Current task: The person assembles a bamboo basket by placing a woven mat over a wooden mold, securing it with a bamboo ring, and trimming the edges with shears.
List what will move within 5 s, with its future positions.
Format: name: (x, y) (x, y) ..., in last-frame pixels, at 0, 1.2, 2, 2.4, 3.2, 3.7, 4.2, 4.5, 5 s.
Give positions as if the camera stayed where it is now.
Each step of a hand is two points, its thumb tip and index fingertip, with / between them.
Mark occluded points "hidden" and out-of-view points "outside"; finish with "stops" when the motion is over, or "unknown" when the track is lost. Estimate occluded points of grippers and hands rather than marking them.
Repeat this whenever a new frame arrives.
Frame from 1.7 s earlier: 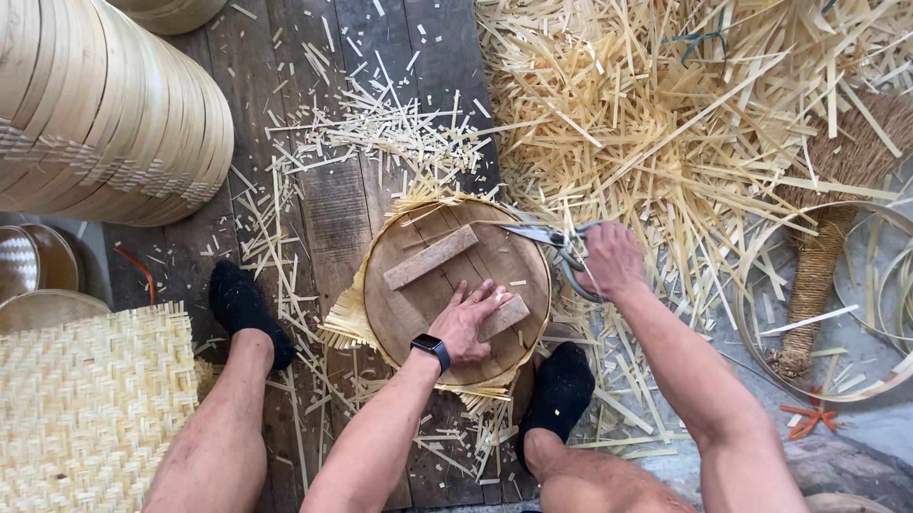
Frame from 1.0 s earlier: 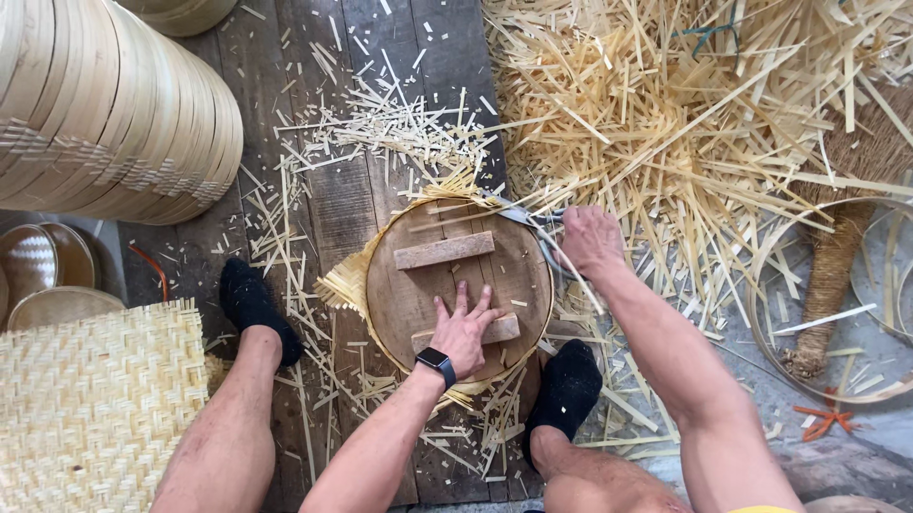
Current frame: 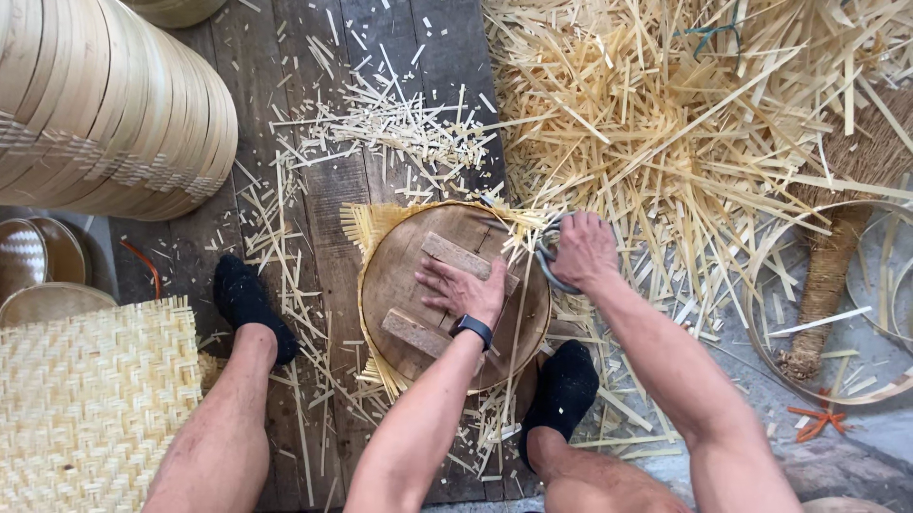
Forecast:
round wooden mold with two handles: (454, 296) (448, 299) (445, 292) stops
round woven bamboo basket: (454, 296) (448, 299) (445, 292) stops
left hand: (501, 261)/(424, 263) (506, 320)/(457, 254) (483, 341)/(480, 269) (478, 335)/(486, 273) (464, 345)/(493, 295) (449, 347)/(488, 311) (482, 347)/(475, 297) (437, 270)/(379, 278) (446, 233)/(385, 279)
right hand: (555, 246)/(571, 229) (579, 252)/(590, 248) (576, 243)/(587, 247) (550, 240)/(569, 237) (557, 241)/(568, 233) (561, 242)/(575, 227) (551, 244)/(558, 242) (549, 261)/(573, 238) (565, 235)/(572, 236)

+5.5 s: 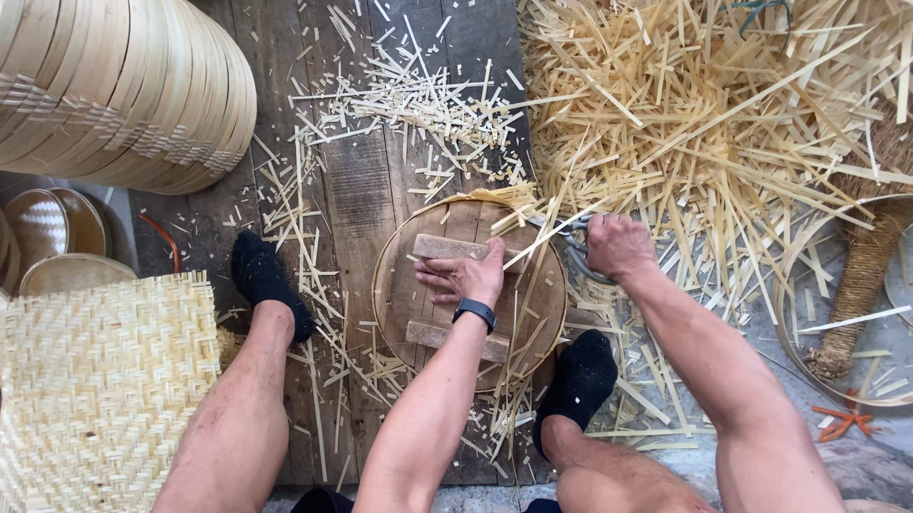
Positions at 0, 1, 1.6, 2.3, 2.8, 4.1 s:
metal shears: (571, 239) (572, 244) (663, 149) (668, 205) stops
round wooden mold with two handles: (469, 294) (464, 300) (465, 298) (467, 311) (467, 311) (476, 270)
round woven bamboo basket: (469, 294) (464, 300) (465, 298) (471, 308) (464, 313) (472, 275)
left hand: (498, 239)/(419, 263) (522, 278)/(439, 248) (527, 290)/(450, 241) (480, 212)/(466, 215) (389, 252)/(385, 255) (433, 354)/(406, 355)
right hand: (599, 231)/(607, 235) (571, 244)/(597, 230) (636, 171)/(648, 179) (546, 274)/(558, 279) (698, 203)/(683, 206) (563, 290)/(564, 283)

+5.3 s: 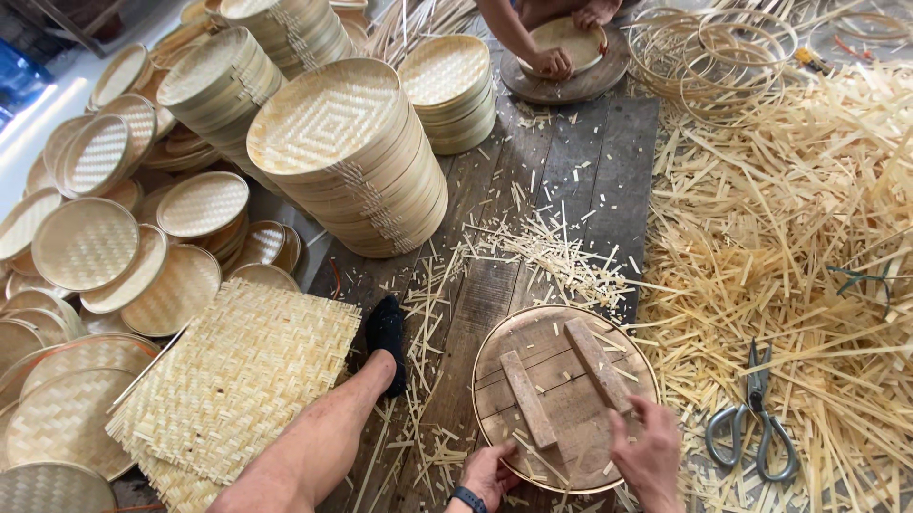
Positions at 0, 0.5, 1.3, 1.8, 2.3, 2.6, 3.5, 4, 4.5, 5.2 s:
round wooden mold with two handles: (565, 398) (591, 348) (606, 433) (591, 405) stops
round woven bamboo basket: (565, 398) (584, 320) (518, 281) (538, 352) (569, 355) (568, 344) (318, 105) (326, 118) (322, 120) (317, 143)
square woven bamboo mat: (235, 378) (235, 378) (235, 378) (235, 378) (235, 378) (235, 378) (235, 378) (235, 378) (235, 378) (205, 393)
left hand: (509, 442)/(507, 444) (530, 363)/(525, 335) (449, 241)/(451, 248) (476, 283)/(470, 297) (632, 394)/(619, 354) (591, 451)/(605, 423) (342, 158)/(358, 146) (337, 166)/(352, 149) (345, 190)/(332, 143) (253, 382)/(257, 382)
right hand: (609, 418)/(627, 403) (561, 366)/(577, 353) (669, 433)/(632, 412) (647, 448)/(629, 444) (629, 467)/(631, 470) (627, 466)/(628, 468) (635, 475)/(637, 468) (641, 474)/(643, 463) (639, 479)/(640, 467) (640, 480)/(641, 483)

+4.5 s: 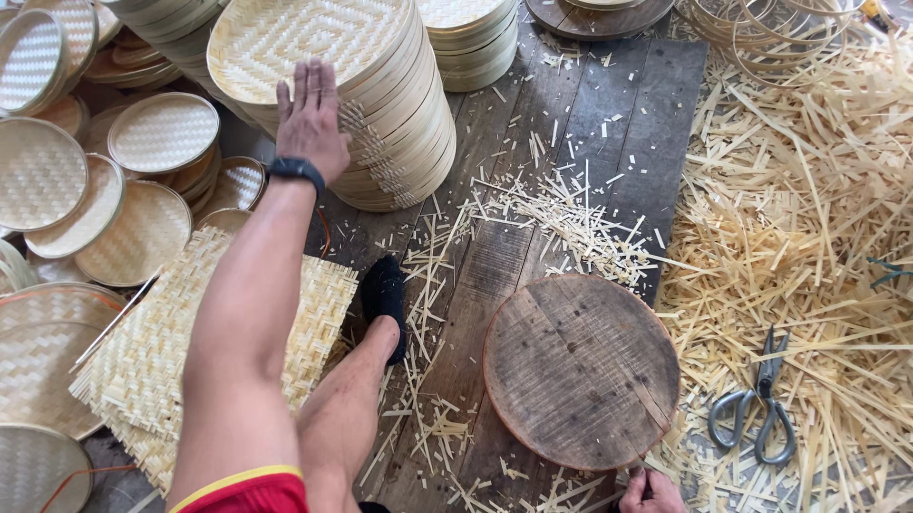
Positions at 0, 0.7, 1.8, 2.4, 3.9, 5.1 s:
round woven bamboo basket: (310, 36) (389, 99) stops
square woven bamboo mat: (174, 353) (179, 360) (592, 354) (592, 350) (578, 350) (624, 386)
left hand: (338, 130)/(322, 67) (233, 347)/(238, 346) (559, 406)/(563, 383) (505, 320)/(494, 315) (542, 441)/(539, 444) (611, 322)/(627, 348)
right hand: (639, 462)/(642, 451) (641, 463)/(640, 466) (676, 412)/(679, 411) (684, 401)/(688, 401) outside outside

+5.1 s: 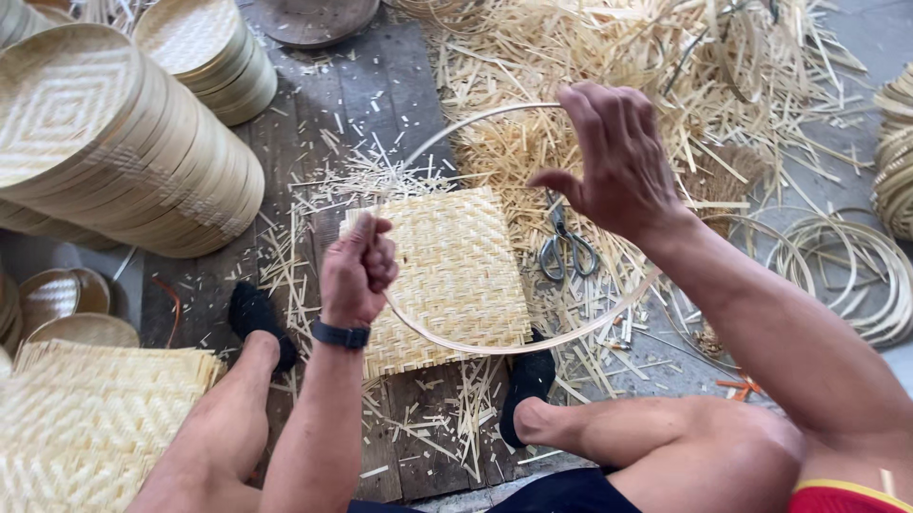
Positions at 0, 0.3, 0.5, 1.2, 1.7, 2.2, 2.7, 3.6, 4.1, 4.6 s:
thin bamboo ring: (516, 228) (488, 267) (494, 287) (501, 263) (456, 208) (492, 280) (482, 272) (529, 280) (503, 266) (463, 127)
left hand: (361, 215)/(386, 229) (380, 228)/(394, 254) (375, 221)/(387, 252) (381, 250)/(396, 277) (320, 261)/(346, 286) (377, 223)/(395, 252) (356, 235)/(364, 268) (398, 230)/(406, 265) (386, 245)/(391, 277) (305, 240)/(340, 228)
right hand: (535, 185)/(568, 110) (465, 188)/(518, 182) (457, 191)/(507, 204) (538, 152)/(567, 172) (593, 126)/(570, 142) (503, 160)/(507, 159) (511, 162)/(523, 170) (475, 183)/(521, 202) (530, 170)/(560, 192) (599, 153)/(573, 191)

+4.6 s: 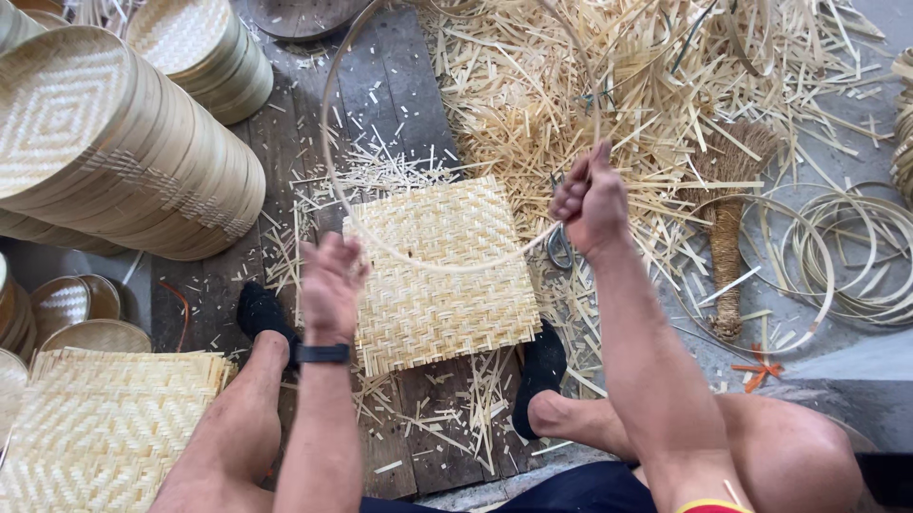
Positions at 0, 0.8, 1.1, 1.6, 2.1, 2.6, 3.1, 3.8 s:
thin bamboo ring: (461, 121) (424, 189) (422, 191) (419, 237) (438, 271) (412, 226) (432, 253) (424, 218)
left hand: (306, 242)/(342, 228) (305, 264)/(330, 262) (305, 261)/(327, 272) (274, 249)/(289, 271) (279, 252)/(294, 276) (289, 256)/(306, 255) (355, 281)/(345, 262) (330, 237)/(324, 227)
right hand: (606, 142)/(580, 183) (559, 174)/(530, 179) (556, 176)/(527, 185) (541, 182)/(542, 214) (503, 204)/(488, 183) (518, 203)/(518, 188) (508, 248)/(512, 234) (513, 212)/(520, 202)

